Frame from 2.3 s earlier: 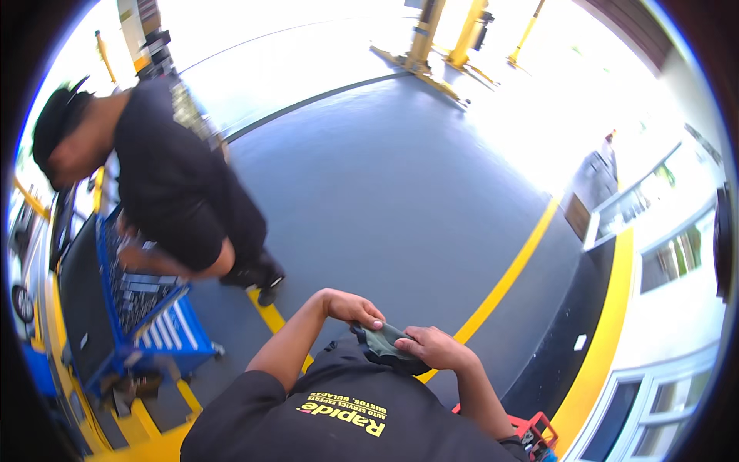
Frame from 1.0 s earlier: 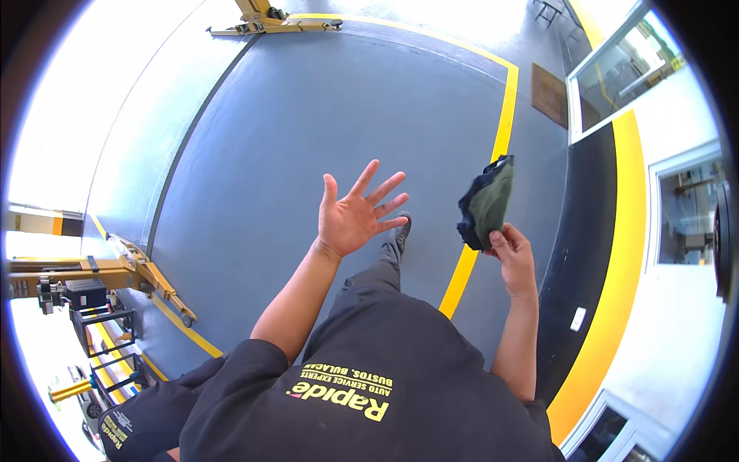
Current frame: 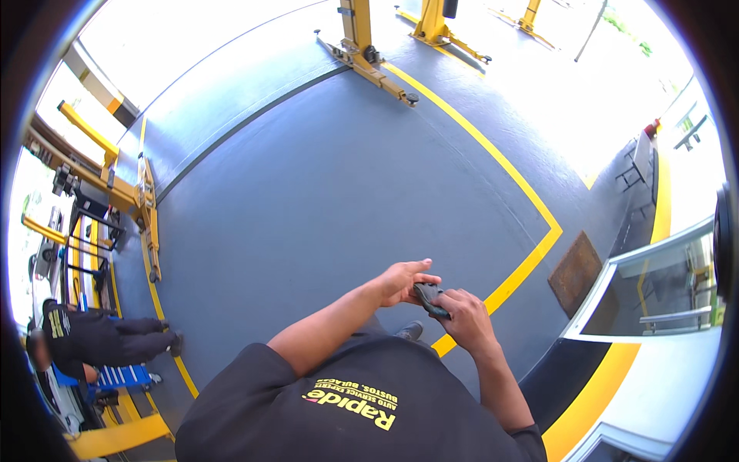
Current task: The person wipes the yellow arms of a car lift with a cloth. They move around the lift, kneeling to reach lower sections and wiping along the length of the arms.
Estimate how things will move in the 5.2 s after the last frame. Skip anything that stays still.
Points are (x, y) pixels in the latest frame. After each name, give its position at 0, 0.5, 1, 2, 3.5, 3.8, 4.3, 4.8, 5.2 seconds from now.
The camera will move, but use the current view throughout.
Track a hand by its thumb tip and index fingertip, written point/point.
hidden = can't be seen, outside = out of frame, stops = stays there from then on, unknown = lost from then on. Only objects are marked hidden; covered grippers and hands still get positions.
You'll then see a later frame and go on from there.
round green and dark cleaning cloth: (431, 299) (396, 234) (361, 202) (477, 134) (467, 159) (500, 196) (527, 169) (419, 181) (491, 122)
left hand: (429, 260)/(433, 270) (388, 225)/(409, 233) (358, 172)/(369, 192) (426, 162)/(423, 173) (474, 142)/(475, 127) (512, 179)/(509, 179) (530, 152)/(535, 155) (418, 164)/(415, 170) (485, 109)/(486, 115)
right hand: (434, 314)/(436, 304) (401, 250)/(407, 238) (438, 212)/(436, 209) (479, 128)/(478, 115) (451, 164)/(437, 164) (455, 198)/(447, 195) (492, 184)/(484, 184) (488, 153)/(480, 158) (489, 112)/(491, 116)

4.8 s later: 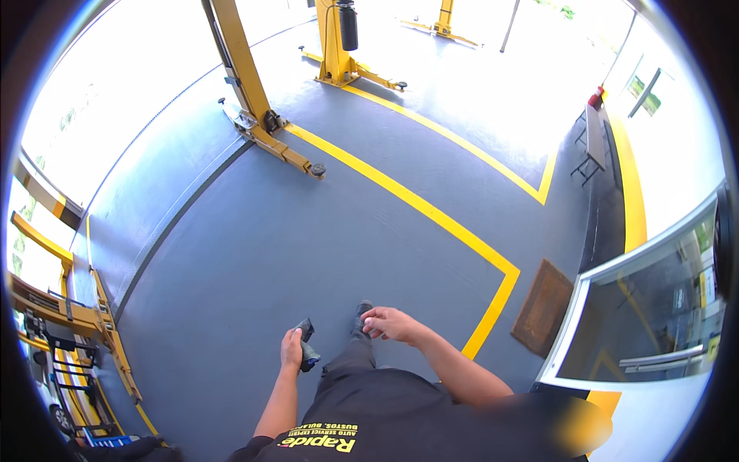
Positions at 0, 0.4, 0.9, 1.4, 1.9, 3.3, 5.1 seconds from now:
round green and dark cleaning cloth: (306, 345) (377, 245) (464, 190) (477, 209) (480, 164) (438, 46) (406, 39)
left hand: (299, 329)/(302, 328) (366, 230)/(372, 230) (370, 212)/(371, 216) (372, 200)/(372, 208) (389, 130)/(386, 141) (415, 80)/(420, 85) (402, 40)/(401, 43)
right hand: (366, 320)/(362, 319) (371, 236)/(380, 228) (475, 178)/(468, 186) (481, 206)/(479, 216) (481, 163)/(482, 166) (441, 40)/(434, 45) (399, 39)/(404, 43)

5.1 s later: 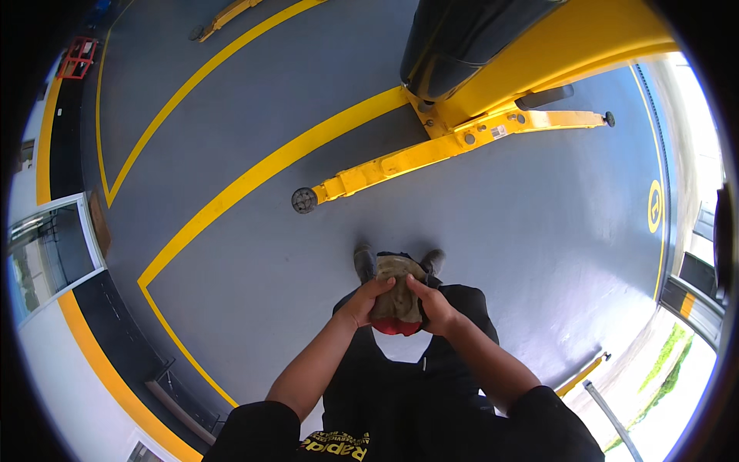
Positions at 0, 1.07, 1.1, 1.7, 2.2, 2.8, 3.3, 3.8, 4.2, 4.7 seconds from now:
round green and dark cleaning cloth: (397, 295) (392, 161) (393, 160) (397, 159) (436, 140) (382, 163) (410, 147) (367, 162) (353, 163) (370, 157)
left hand: (391, 278)/(406, 273) (391, 174)/(407, 161) (389, 175)/(405, 161) (392, 176)/(405, 163) (443, 157)/(450, 138) (388, 180)/(396, 164) (419, 153)/(421, 137) (374, 163)/(375, 148) (354, 162)/(351, 155) (374, 152)/(372, 147)
right hand: (410, 273)/(393, 279) (468, 231)/(467, 218) (467, 234)/(466, 221) (464, 240)/(465, 228) (459, 245)/(461, 233) (439, 219)/(438, 211) (442, 215)/(443, 208) (448, 225)/(450, 220) stops

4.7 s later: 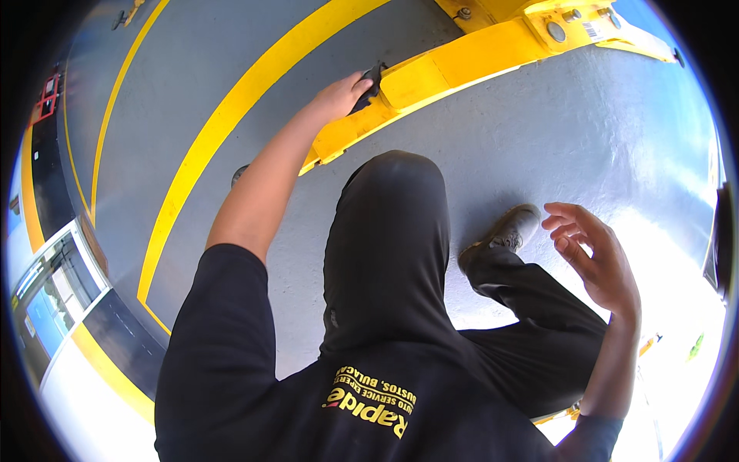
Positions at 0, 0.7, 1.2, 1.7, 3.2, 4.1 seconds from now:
round green and dark cleaning cloth: (365, 89) (373, 94) (360, 113) (329, 131) (372, 138) (409, 138)
yellow lift swing arm with round pad: (393, 92) (393, 92) (393, 92) (393, 92) (397, 132) (428, 131)
left hand: (369, 79)/(367, 73) (374, 95)/(381, 72) (378, 142)/(392, 118) (346, 158)/(360, 149) (370, 128)/(374, 120) (414, 142)/(417, 117)
right hand: (553, 239)/(550, 211) (530, 235)/(527, 214) (513, 214)/(505, 194) (521, 219)/(520, 202) (449, 120)/(459, 95) (466, 139)/(470, 114)

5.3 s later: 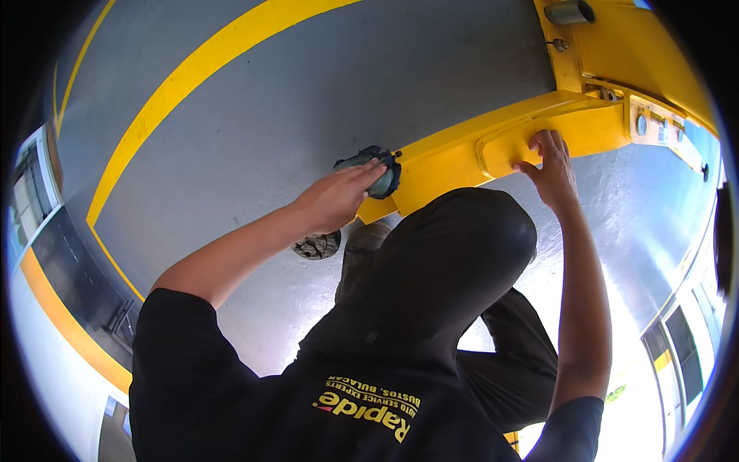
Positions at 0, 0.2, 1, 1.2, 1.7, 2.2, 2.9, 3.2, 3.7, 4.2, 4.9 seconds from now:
round green and dark cleaning cloth: (372, 173) (368, 177) (355, 179) (358, 180) (344, 164) (345, 164) (346, 165) (315, 199) (347, 181) (304, 213) (263, 115)
yellow lift swing arm with round pad: (439, 165) (439, 164) (441, 155) (440, 155) (462, 142) (437, 148) (444, 138) (441, 134) (439, 139) (415, 158) (397, 88)
left hand: (365, 195)/(381, 164) (376, 188)/(373, 153) (384, 208)/(366, 164) (386, 202)/(367, 157) (370, 191)/(365, 162) (295, 213)/(287, 190) (379, 171)/(377, 149) (333, 205)/(326, 181) (380, 192)/(371, 163) (323, 231)/(323, 209) (274, 133)/(277, 87)
right hand: (519, 166)/(533, 147) (518, 165)/(533, 147) (512, 160)/(528, 145) (514, 162)/(529, 146) (503, 156)/(519, 138) (494, 151)/(512, 132) (503, 149)/(521, 131) (504, 149)/(522, 131) (512, 151)/(528, 136) (522, 153)/(536, 138) (507, 101)/(528, 94)

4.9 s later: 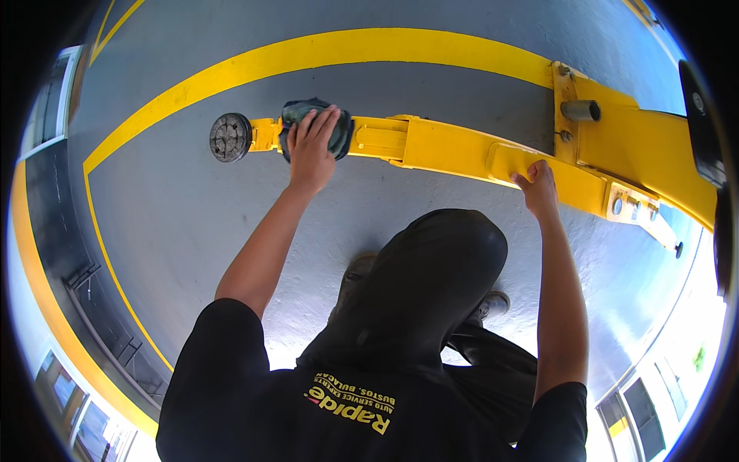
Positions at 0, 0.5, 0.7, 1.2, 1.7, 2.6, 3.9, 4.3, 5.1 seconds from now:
round green and dark cleaning cloth: (315, 129) (327, 121) (282, 153) (381, 174) (463, 197) (516, 185) (535, 191) (517, 201) (537, 167)
yellow lift swing arm with round pad: (425, 143) (426, 136) (424, 135) (429, 131) (452, 139) stops
left hand: (318, 149)/(338, 110) (321, 145)/(343, 116) (288, 161)/(272, 140) (376, 184)/(391, 164) (431, 115)/(438, 94) (436, 101)/(430, 94) (423, 101)/(415, 101) (427, 104)/(417, 106) (432, 106)/(422, 107)
right hand: (513, 175)/(531, 172) (512, 169)/(529, 166) (510, 168)/(526, 165) (505, 164)/(521, 160) (469, 198)/(463, 196) (513, 181)/(508, 185) (548, 181)/(540, 179) (532, 189)/(530, 196) (510, 174)/(529, 153)

